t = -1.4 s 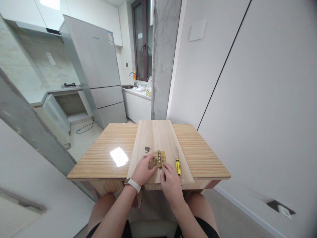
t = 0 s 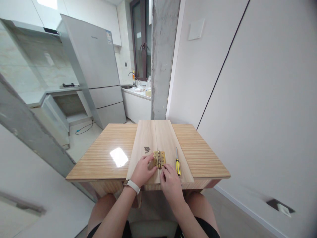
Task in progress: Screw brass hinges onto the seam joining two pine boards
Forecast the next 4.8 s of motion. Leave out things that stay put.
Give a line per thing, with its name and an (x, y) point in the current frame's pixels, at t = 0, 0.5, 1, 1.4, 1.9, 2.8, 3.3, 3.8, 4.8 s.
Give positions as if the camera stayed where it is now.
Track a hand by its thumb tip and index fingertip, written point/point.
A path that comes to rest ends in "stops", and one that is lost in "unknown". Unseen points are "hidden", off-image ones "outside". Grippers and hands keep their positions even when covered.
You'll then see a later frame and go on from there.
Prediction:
yellow and black screwdriver: (178, 165) (178, 165) (178, 165) (178, 165) (178, 165) (178, 165) (178, 165) (178, 166) (167, 144)
small metal screw: hidden hidden (146, 152) (155, 151) stops
left hand: (156, 167)/(156, 155) (145, 154)/(145, 151) (146, 153)/(147, 154) (154, 150)/(156, 151) (155, 151)/(158, 153) stops
right hand: (164, 172)/(160, 166) (164, 172)/(162, 165) (164, 172)/(162, 166) (165, 172)/(162, 166) (164, 172)/(162, 166) (164, 173)/(159, 164) (166, 173)/(160, 164) (176, 170)/(180, 167) (172, 144)/(168, 141)

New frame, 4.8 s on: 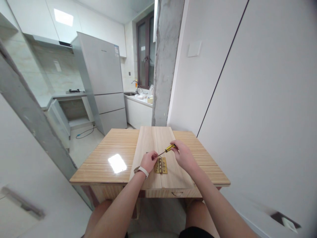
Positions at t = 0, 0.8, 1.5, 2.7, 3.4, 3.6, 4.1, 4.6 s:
yellow and black screwdriver: (168, 149) (164, 147) (162, 147) (160, 142) (158, 144) stops
left hand: (157, 158)/(159, 157) (157, 158)/(159, 158) (157, 157)/(159, 157) (160, 147)/(160, 143) (160, 145)/(159, 142) (160, 144)/(159, 144) (160, 146)/(162, 143) (163, 147)/(162, 143)
right hand: (174, 148)/(170, 146) (168, 145)/(163, 145) (165, 145)/(162, 143) (159, 140)/(158, 138) (156, 140)/(160, 142) (156, 139)/(161, 141) (162, 140)/(159, 142) (160, 141)/(163, 143)

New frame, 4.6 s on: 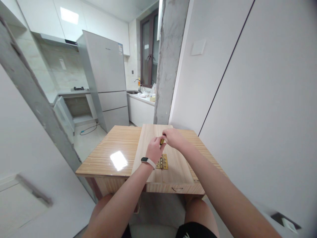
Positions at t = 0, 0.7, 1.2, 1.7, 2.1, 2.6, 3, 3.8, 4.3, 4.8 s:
right hand: (162, 136)/(164, 139) (170, 151)/(173, 152) (172, 156)/(174, 157) (173, 157)/(174, 158) (174, 158)/(174, 159) stops

